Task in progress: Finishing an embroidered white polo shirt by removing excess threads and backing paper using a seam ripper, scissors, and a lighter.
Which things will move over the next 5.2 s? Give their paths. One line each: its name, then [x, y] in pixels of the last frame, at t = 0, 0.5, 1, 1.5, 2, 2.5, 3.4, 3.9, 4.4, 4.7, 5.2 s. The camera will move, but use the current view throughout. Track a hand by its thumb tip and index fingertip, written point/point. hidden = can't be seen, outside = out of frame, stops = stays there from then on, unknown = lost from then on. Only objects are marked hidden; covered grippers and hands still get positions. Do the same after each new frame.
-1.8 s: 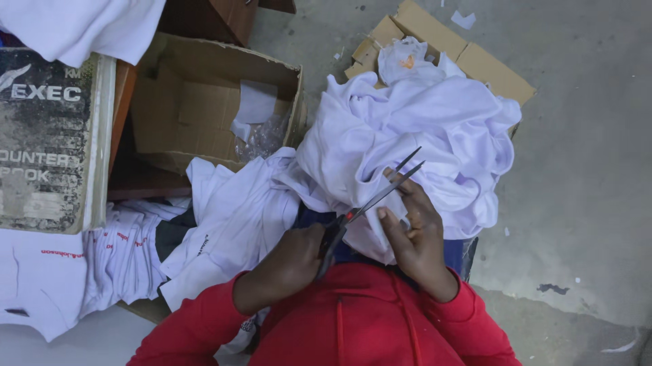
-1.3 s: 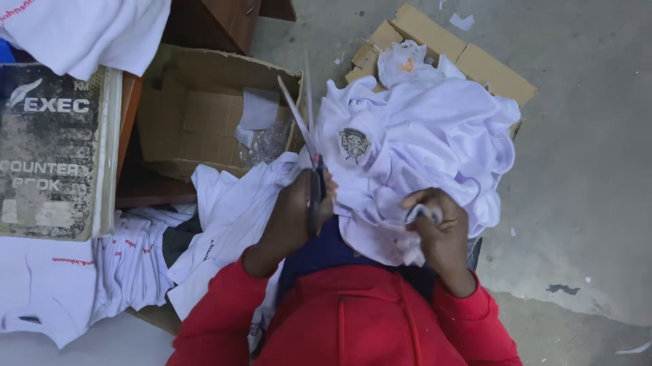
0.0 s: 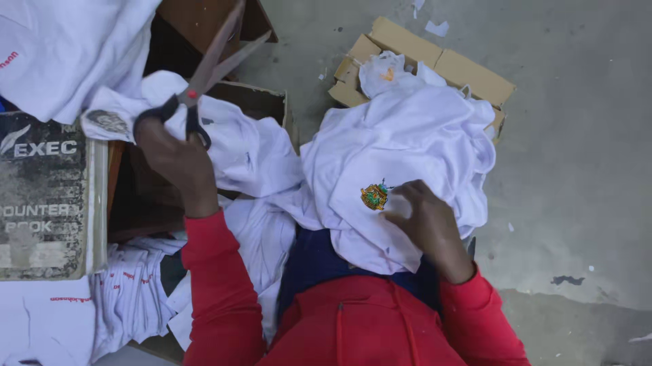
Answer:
black-handled scissors with red pivot: [192, 96] [304, 178] [307, 203] [363, 290] [375, 270] stops
white garment with gray-backed embroidery: [219, 137] [258, 152] stops
yellow lighter: hidden hidden hidden hidden hidden [355, 228] [366, 206] stops
white backing paper scrap: [399, 206] [410, 207] [432, 251] [433, 242] [436, 229] hidden hidden hidden hidden hidden hidden
left hand: [195, 115]/[165, 107] [314, 209]/[305, 192] [302, 235]/[287, 214] [341, 287]/[339, 284] [380, 267]/[376, 256] [353, 239]/[362, 236] [370, 185]/[372, 212] [372, 205]/[381, 203] [369, 185]/[372, 213] [367, 188]/[371, 206] [372, 207]/[383, 203]
right hand: [384, 216]/[391, 194] [385, 221]/[414, 183] [422, 211]/[419, 216] [414, 203]/[423, 209] [421, 190]/[417, 193] [399, 218]/[403, 190] [406, 221]/[410, 194] [417, 226]/[421, 198] [413, 226]/[417, 198] [414, 226]/[418, 198] [422, 223]/[426, 196]

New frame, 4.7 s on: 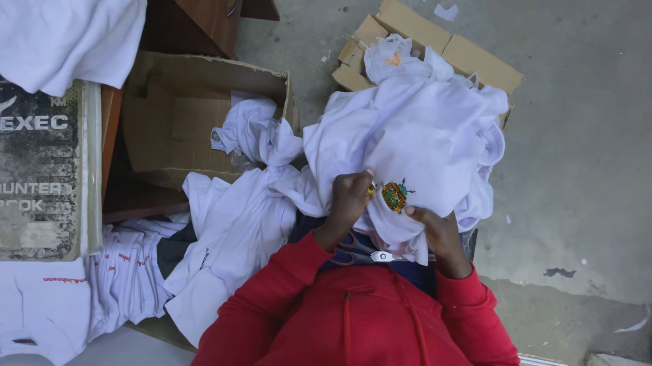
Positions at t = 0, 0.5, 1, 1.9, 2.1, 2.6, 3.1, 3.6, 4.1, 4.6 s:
left hand: [371, 175]/[374, 193] [376, 194]/[387, 191] [370, 175]/[369, 206] [369, 168]/[376, 199] [368, 169]/[375, 199] [367, 173]/[371, 202] [366, 171]/[371, 201] [364, 169]/[370, 202] [358, 166]/[366, 196] [370, 174]/[364, 193]
right hand: [417, 215]/[422, 187] [425, 213]/[430, 185] [407, 213]/[412, 183] [406, 209]/[416, 180] [406, 211]/[416, 180] [407, 212]/[417, 182] [408, 212]/[417, 181] [405, 211]/[416, 183] [405, 210]/[419, 179] [412, 213]/[423, 187]

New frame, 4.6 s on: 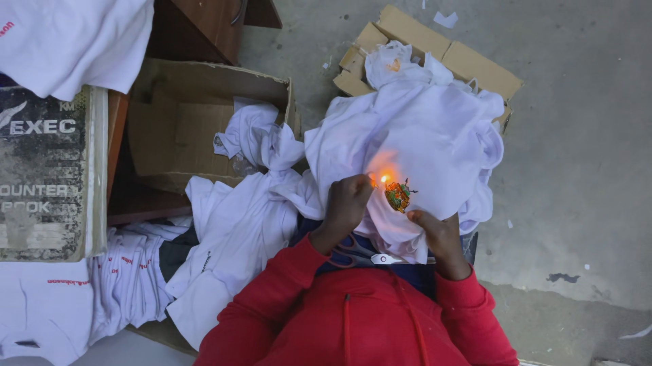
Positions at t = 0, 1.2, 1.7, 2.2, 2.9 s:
yellow lighter: [372, 183] hidden hidden hidden [395, 272]
left hand: [371, 177]/[365, 196] [395, 180]/[383, 200] [395, 182]/[384, 198] [388, 160]/[386, 180] [392, 285]/[400, 271]
right hand: [413, 216]/[424, 190] [410, 216]/[421, 187] [409, 218]/[413, 190] [405, 220]/[406, 189] [434, 177]/[439, 162]

